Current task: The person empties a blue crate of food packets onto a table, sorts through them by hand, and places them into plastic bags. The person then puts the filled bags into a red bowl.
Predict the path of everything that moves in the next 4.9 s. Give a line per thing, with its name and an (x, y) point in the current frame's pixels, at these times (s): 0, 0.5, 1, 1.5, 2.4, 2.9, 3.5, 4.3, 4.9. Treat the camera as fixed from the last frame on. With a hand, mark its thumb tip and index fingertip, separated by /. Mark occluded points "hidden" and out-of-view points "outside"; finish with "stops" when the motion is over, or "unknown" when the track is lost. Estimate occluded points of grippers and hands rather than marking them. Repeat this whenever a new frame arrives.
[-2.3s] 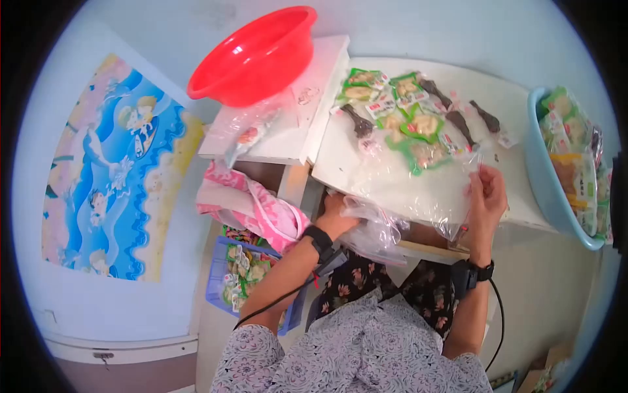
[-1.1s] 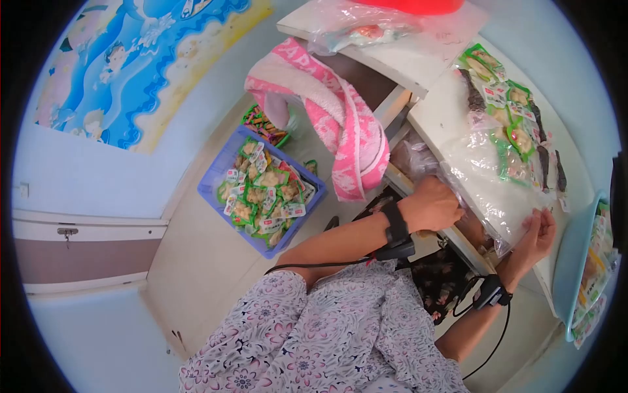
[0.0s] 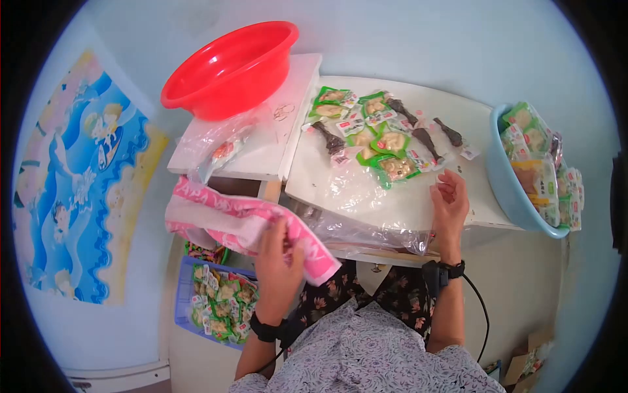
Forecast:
red plastic bowl: (232, 72) (232, 72) (232, 72) (232, 72) (232, 72) (232, 72) (232, 53) (566, 140) (561, 136)
pink and white towel: (250, 226) (237, 219) (235, 232) stops
clear zip bag: (383, 201) (383, 201) (383, 201) (383, 201) (446, 191) (447, 199) stops
clear bag holding a pale blue and red packet: (222, 150) (222, 150) (222, 150) (237, 144) (379, 142) stops
left hand: (298, 244)/(285, 221) (311, 227)/(309, 212) (236, 181)/(226, 145) (239, 156)/(234, 135) (375, 132)/(367, 90) (161, 91)/(165, 94) (179, 92)/(186, 89) (558, 94)/(551, 89) (482, 64)/(458, 53)
right hand: (436, 187)/(445, 172) (438, 192)/(451, 169) (439, 192)/(449, 171) (439, 195)/(454, 167) (477, 189)/(488, 178) (471, 193)/(479, 181) (477, 193)/(483, 187) stops

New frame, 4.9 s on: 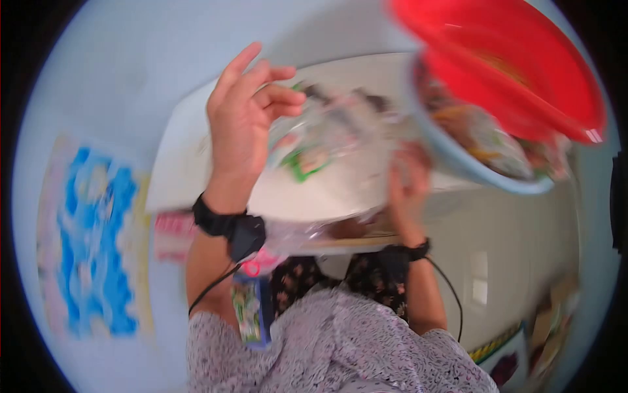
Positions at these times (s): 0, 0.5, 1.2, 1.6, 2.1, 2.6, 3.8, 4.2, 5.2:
blue plastic crate: (250, 309) (250, 309) (229, 309) (240, 309) (237, 309) (223, 312) (177, 196) (170, 167) (139, 183)
heap of assorted food packets: (246, 309) (246, 309) (251, 307) (257, 310) (255, 310) (242, 311) (197, 179) (189, 154) (148, 157)
left hand: (254, 65)/(260, 52) (136, 291)/(134, 288) (215, 334)/(220, 335) (215, 331)/(219, 337) (221, 335)/(220, 336) (217, 344)/(214, 343) (133, 201)/(132, 193) (127, 183)/(128, 176) (87, 197)/(93, 187)
right hand: (394, 168)/(396, 154) (349, 185)/(339, 172) (205, 291)/(196, 286) (247, 284)/(244, 274) (241, 284)/(242, 277) (224, 285)/(226, 279) (176, 173)/(192, 177) (174, 143)/(188, 151) (190, 216)/(204, 187)

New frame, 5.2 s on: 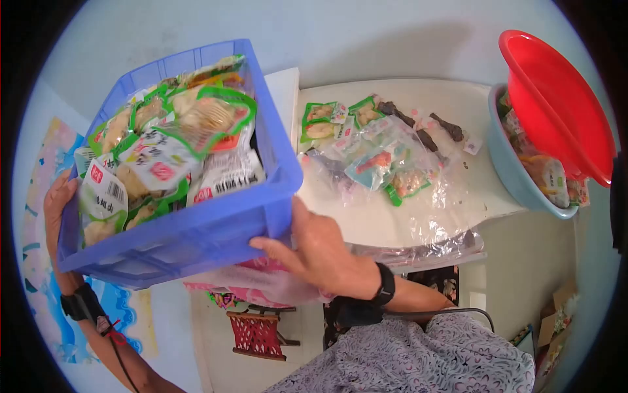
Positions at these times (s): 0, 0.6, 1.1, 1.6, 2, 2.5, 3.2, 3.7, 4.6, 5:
blue plastic crate: (179, 169) (155, 167) (150, 145) (156, 158) (151, 146) (169, 125) (178, 116) (174, 113) stops
clear zip bag: (437, 221) (437, 221) (437, 221) (437, 221) (437, 221) (437, 221) (437, 221) (437, 221) (437, 221) (516, 222)
heap of assorted food packets: (169, 152) (160, 136) (165, 117) (170, 117) (186, 95) (201, 91) (225, 101) (265, 97) (278, 109) (281, 112)
crumpled clear plastic bag: hidden hidden hidden (129, 91) (134, 64) (167, 30) (200, 23) (265, 31) stops
left hand: (72, 177)/(85, 166) (69, 163)/(77, 158) (75, 122)/(75, 127) (72, 142)/(69, 155) (83, 88)/(76, 106) (123, 42)/(113, 54) (162, 27)/(166, 27) (152, 8)/outside (366, 198)/(369, 151) (365, 174)/(368, 131)
right hand: (259, 245)/(284, 202) (231, 241)/(254, 207) (235, 210)/(245, 198) (172, 107)/(206, 62) (200, 117)/(222, 70) (189, 115)/(220, 58) (233, 105)/(252, 68) (301, 106)/(299, 92) (382, 107)/(385, 107) (432, 128)/(438, 131)

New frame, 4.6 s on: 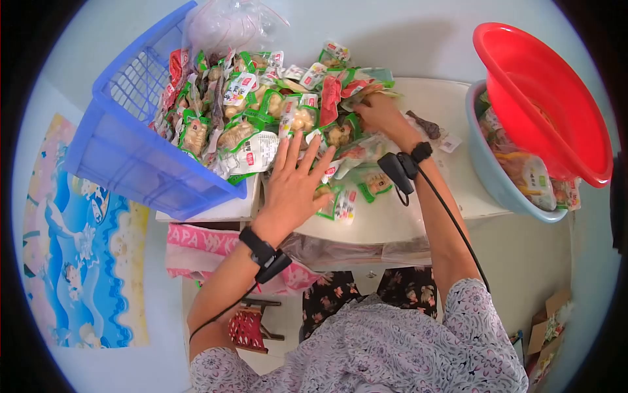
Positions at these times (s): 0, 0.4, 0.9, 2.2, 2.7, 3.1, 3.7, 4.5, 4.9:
clear zip bag: (412, 221) (486, 221) (492, 224) (492, 224) (492, 224) (492, 224) (497, 230) (493, 284) (390, 242)
left hand: (330, 193)/(332, 148) (333, 170)/(336, 129) (346, 163)/(335, 154) (326, 217)/(314, 196) (327, 150)/(320, 138) (361, 196)/(354, 182) (483, 218)/(489, 204) (441, 286)/(443, 280) (308, 258)/(309, 249)
right hand: (353, 105)/(358, 105) (400, 125)/(408, 128) (402, 156)/(403, 157) (419, 163)/(412, 157) (418, 164)/(411, 157) (452, 140)/(433, 139) (425, 161)/(427, 153) (414, 196)/(410, 186) (514, 197)/(495, 186)

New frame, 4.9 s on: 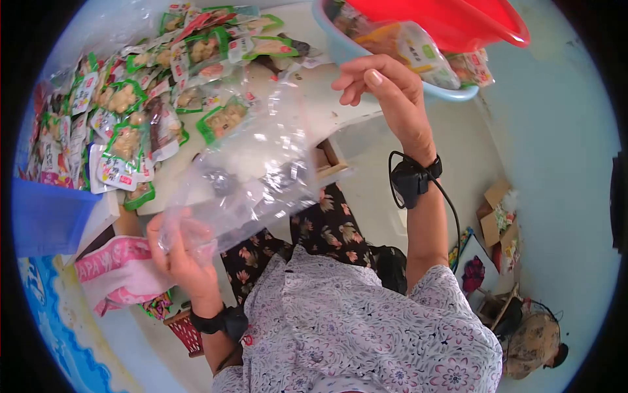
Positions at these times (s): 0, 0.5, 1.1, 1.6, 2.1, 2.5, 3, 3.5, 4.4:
clear zip bag: (250, 172) (229, 188) (198, 164) (168, 200) (154, 225) (137, 232) (226, 152) (223, 148) (216, 161)
dark drumstick in clear packet: (221, 183) (221, 183) (221, 183) (221, 183) (221, 183) (211, 175) (285, 103) (275, 112) (276, 164)
left hand: (171, 223)/(170, 214) (164, 220)/(172, 210) (129, 215)/(114, 209) (202, 223)/(196, 215) (146, 247)/(146, 242) (133, 248)/(128, 242) (241, 154)/(235, 159) (243, 148)/(237, 150) (235, 158)/(226, 136)
right hand: (373, 71)/(346, 68) (297, 167)/(301, 149) (268, 154)/(265, 133) (220, 224)/(205, 211) (243, 222)/(213, 185) (245, 199)/(218, 186) (295, 82)/(298, 66) (284, 140)/(304, 115) (302, 169)/(299, 134)

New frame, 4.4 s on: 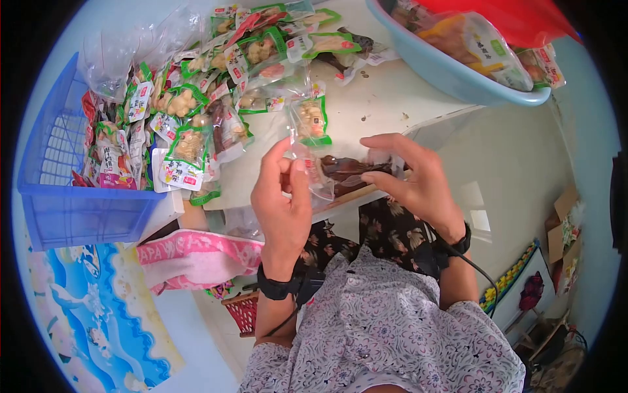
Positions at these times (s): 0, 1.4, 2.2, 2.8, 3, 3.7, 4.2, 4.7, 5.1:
clear zip bag: (280, 167) (257, 180) (259, 171) (262, 161) (265, 166) (274, 167) (272, 172) stops
dark drumstick in clear packet: (343, 170) (254, 192) (257, 187) (255, 186) (256, 186) (251, 184) (251, 185) (251, 188) (259, 188)
dark drumstick in clear packet: (362, 43) (362, 43) (358, 37) (348, 170) (367, 224) (357, 242) (352, 251) (402, 182) (382, 151)
left hand: (299, 165)/(289, 142) (295, 188)/(291, 172) (297, 170)/(294, 155) (296, 164)/(294, 152) (298, 162)/(295, 151) (300, 162)/(296, 150) (299, 163)/(296, 151) (305, 163)/(300, 149) (318, 162)/(312, 144)
right hand: (369, 179)/(366, 141) (318, 121)/(300, 110) (366, 62)/(358, 54) (323, 132)/(324, 105) (349, 125)/(348, 104) (381, 232)/(382, 226) (363, 245)/(354, 240) (450, 183)/(446, 183) (425, 152)/(420, 157)

